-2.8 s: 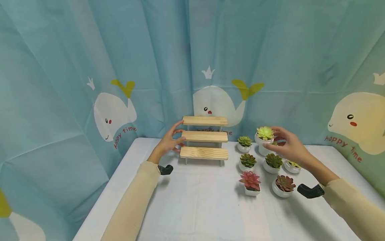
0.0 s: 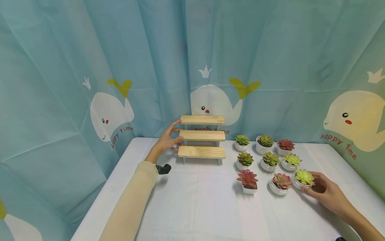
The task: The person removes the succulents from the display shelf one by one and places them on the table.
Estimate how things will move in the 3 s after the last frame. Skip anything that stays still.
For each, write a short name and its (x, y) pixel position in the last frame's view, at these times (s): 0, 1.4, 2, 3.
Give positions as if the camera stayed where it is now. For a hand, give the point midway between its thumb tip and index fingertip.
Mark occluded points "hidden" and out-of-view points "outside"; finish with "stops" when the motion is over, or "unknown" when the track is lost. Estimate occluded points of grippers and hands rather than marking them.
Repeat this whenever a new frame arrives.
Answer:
left hand: (182, 128) (182, 127) (174, 119) (179, 117)
right hand: (305, 183) (305, 179) (312, 164) (288, 139)

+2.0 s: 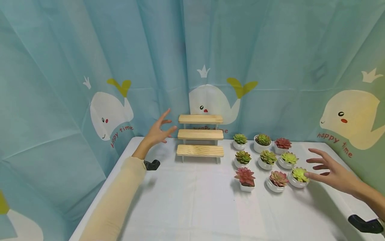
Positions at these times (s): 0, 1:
right hand: (308, 162) (285, 137)

